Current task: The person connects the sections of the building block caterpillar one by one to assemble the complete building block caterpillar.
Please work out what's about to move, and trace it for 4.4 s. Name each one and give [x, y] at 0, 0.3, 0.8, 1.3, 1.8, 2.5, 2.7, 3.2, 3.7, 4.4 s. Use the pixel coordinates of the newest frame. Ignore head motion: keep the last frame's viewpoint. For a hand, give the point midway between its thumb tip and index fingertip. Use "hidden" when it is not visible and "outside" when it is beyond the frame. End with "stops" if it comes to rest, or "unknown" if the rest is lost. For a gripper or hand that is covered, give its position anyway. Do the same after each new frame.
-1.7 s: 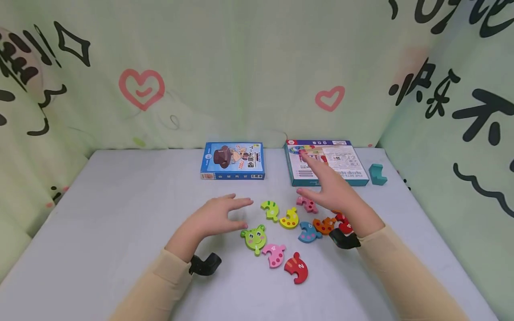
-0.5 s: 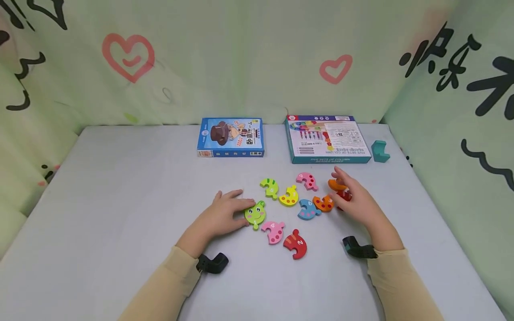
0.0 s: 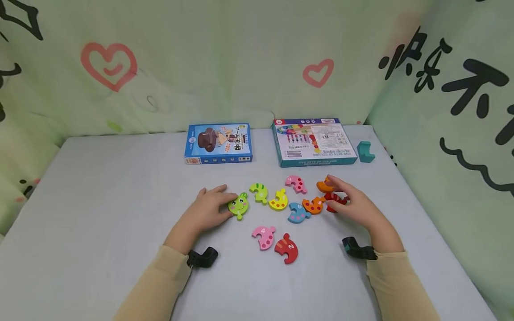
green caterpillar head block: [239, 205] [234, 196] [233, 191] stops
red number 2 block: [288, 249] [288, 249] [288, 249] [290, 245] [289, 245] [295, 257] [294, 255] [290, 246] [246, 202] [236, 204]
left hand: [244, 203] [239, 194] [237, 189] stops
right hand: [331, 187] [312, 202] [293, 234] [293, 241] [291, 244] [292, 240] [297, 251] [291, 244] [248, 201] [243, 201]

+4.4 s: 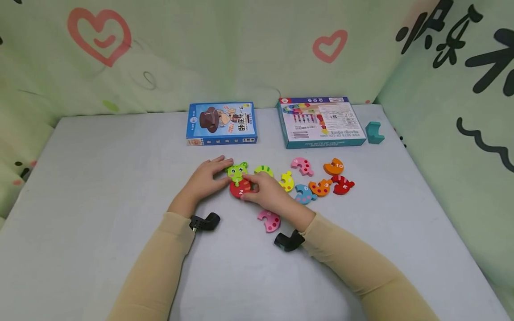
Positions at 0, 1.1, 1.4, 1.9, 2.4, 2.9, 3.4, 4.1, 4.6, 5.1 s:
right hand: [248, 185] [251, 187] [251, 187] [252, 185] [295, 163] [313, 159] [330, 165] [325, 187] stops

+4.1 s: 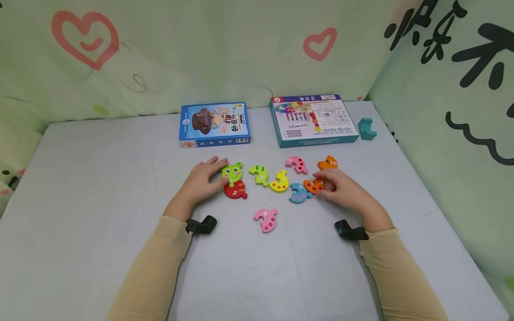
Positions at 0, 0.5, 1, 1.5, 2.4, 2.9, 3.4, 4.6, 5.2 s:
orange spotted number 3 block: [314, 186] [313, 186] [314, 186] [316, 187] [258, 195] [250, 197] stops
right hand: [320, 185] [319, 185] [320, 184] [319, 186] [261, 192] [252, 196] [250, 195] [253, 193] [274, 176]

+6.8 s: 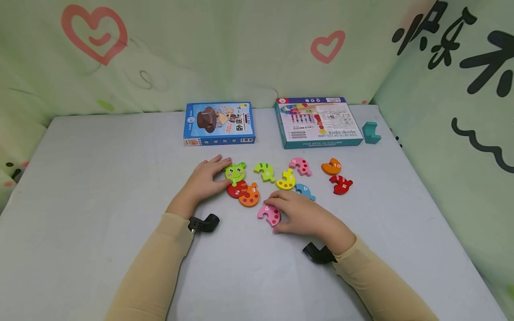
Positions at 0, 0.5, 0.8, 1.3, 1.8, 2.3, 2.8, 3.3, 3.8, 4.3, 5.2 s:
pink spotted number 4 block: [271, 214] [262, 186] stops
right hand: [275, 214] [268, 187] [263, 182] [264, 183] [264, 185] [266, 185] [273, 172] [273, 170] [274, 168] [272, 175] [291, 166]

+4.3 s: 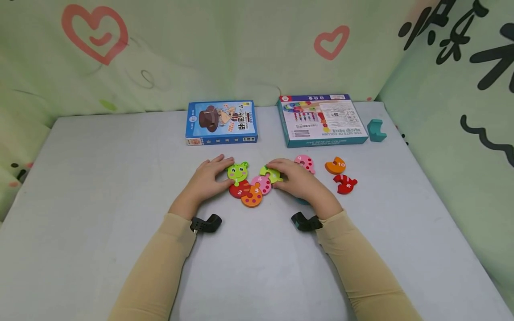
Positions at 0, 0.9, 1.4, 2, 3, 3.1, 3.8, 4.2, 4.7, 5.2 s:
blue spotted block: [303, 200] [303, 200] [303, 200] [306, 194] [283, 182] stops
yellow spotted block: [295, 177] [295, 177] [295, 177] [295, 177] [295, 177] [295, 177] [300, 181] [302, 182] [309, 189] [308, 193]
right hand: [275, 174] [294, 165] [314, 186] [311, 193] [288, 180] [289, 181] [288, 183] [297, 180] [308, 190] [308, 193]

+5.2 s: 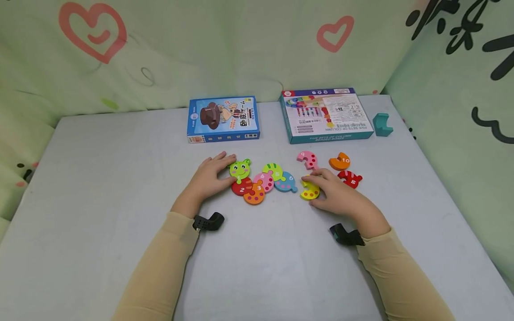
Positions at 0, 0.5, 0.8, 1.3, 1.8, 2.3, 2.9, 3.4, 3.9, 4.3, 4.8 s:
yellow spotted block: [310, 191] [303, 187] [299, 189] stops
red number 8 block: [351, 178] [351, 178] [351, 178] [351, 178] [351, 178] [349, 181] [344, 183] [326, 181] [308, 180] stops
right hand: [311, 190] [306, 187] [302, 190] [301, 191] [318, 179] [350, 182] [347, 184] [329, 182] [311, 180] stops

